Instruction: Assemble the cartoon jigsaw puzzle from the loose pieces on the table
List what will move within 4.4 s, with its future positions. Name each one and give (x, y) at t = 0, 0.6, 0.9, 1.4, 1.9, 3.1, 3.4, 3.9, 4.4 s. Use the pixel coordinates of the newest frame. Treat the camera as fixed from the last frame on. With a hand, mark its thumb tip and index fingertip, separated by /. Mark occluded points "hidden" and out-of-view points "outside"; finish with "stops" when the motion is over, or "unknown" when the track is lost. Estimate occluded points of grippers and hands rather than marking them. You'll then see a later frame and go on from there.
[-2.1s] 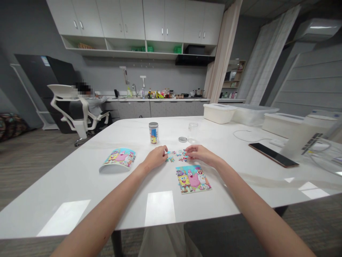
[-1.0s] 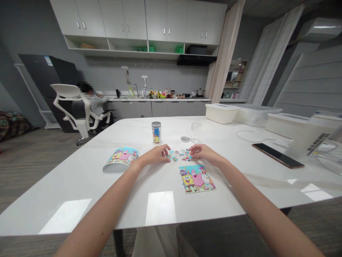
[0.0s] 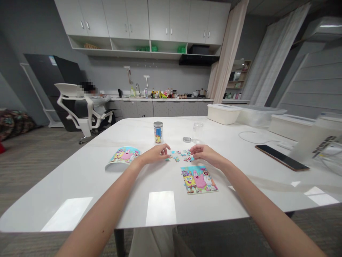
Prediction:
left hand: (169, 156)/(170, 152) (171, 156)/(171, 154) (183, 164)/(181, 159) (176, 161)/(172, 165) (173, 172)/(174, 176) (167, 161)/(170, 160) stops
right hand: (193, 158)/(190, 153) (190, 161)/(188, 154) (187, 161)/(186, 154) (192, 146)/(190, 147) (199, 151)/(196, 151) (194, 157)/(192, 157) (192, 154)/(190, 153) (191, 152)/(190, 150) (190, 152)/(190, 151)

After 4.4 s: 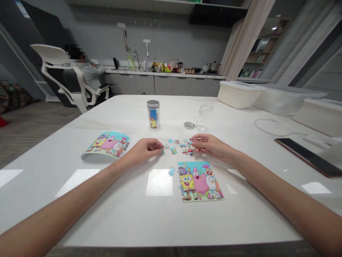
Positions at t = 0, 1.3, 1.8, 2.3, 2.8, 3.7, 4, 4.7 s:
left hand: (162, 151)/(163, 151) (162, 153)/(164, 149) (164, 155)/(163, 150) (164, 158)/(162, 152) (165, 155)/(166, 151) (165, 153)/(161, 151) stops

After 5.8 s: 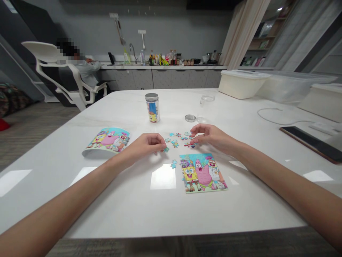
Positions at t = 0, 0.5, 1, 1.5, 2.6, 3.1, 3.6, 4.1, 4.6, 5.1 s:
light blue puzzle piece: (174, 164) (174, 164) (174, 164) (174, 164) (175, 158) (170, 154) stops
turquoise puzzle piece: (166, 149) (168, 148) (164, 148) (166, 152) (170, 159) (163, 151) stops
left hand: (168, 147)/(165, 148) (168, 149)/(164, 146) (166, 147)/(164, 147) (169, 149)/(164, 150) (168, 161)/(174, 160) (164, 153)/(166, 155) stops
right hand: (192, 142)/(192, 133) (190, 142)/(192, 137) (191, 142)/(193, 137) (191, 142)/(193, 137) (191, 141)/(193, 135) (191, 139)/(193, 137) (192, 139)/(193, 134) (195, 142)/(193, 134) (193, 135)/(194, 131) (192, 133)/(195, 131)

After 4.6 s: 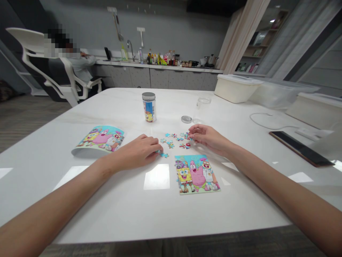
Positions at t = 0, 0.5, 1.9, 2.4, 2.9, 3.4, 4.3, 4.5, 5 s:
multicolored puzzle piece: (190, 134) (190, 134) (190, 137) (197, 143) (201, 150) (189, 140) (181, 154) (179, 158) (178, 160)
left hand: (157, 153)/(161, 155) (157, 152)/(161, 154) (157, 153)/(160, 155) (157, 153)/(160, 155) (158, 153)/(161, 155) (158, 153)/(161, 154) (182, 156)/(176, 151) (183, 165)/(175, 160) (178, 160)/(177, 160)
right hand: (188, 137)/(190, 132) (188, 135)/(191, 132) (188, 137)/(192, 135) (189, 137)/(192, 135) (200, 151)/(201, 149) (191, 144)/(188, 141) (185, 156)/(181, 150) (182, 162)/(178, 154) (180, 153)/(179, 153)

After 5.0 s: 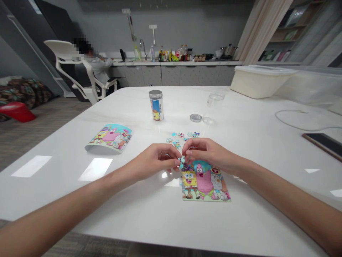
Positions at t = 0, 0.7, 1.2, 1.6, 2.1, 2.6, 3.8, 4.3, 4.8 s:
multicolored puzzle piece: (182, 162) (160, 143) hidden hidden hidden hidden hidden hidden hidden
dark blue patterned puzzle piece: (196, 134) (197, 134) (196, 136) (194, 136) (199, 134) (197, 137) (204, 135) stops
left hand: (183, 163)/(181, 162) (161, 144)/(160, 145) (156, 138)/(157, 138) (163, 145)/(167, 146) (161, 144)/(165, 145) (162, 145)/(166, 146) (169, 152)/(173, 150) (167, 151)/(175, 147) (166, 158)/(169, 158)
right hand: (184, 155)/(184, 154) (203, 134)/(200, 135) (200, 138)/(196, 137) (199, 138)/(191, 136) (203, 136)/(198, 132) (200, 139)/(194, 137) (205, 137)/(195, 137) (202, 136)/(196, 138) (202, 138)/(197, 139)

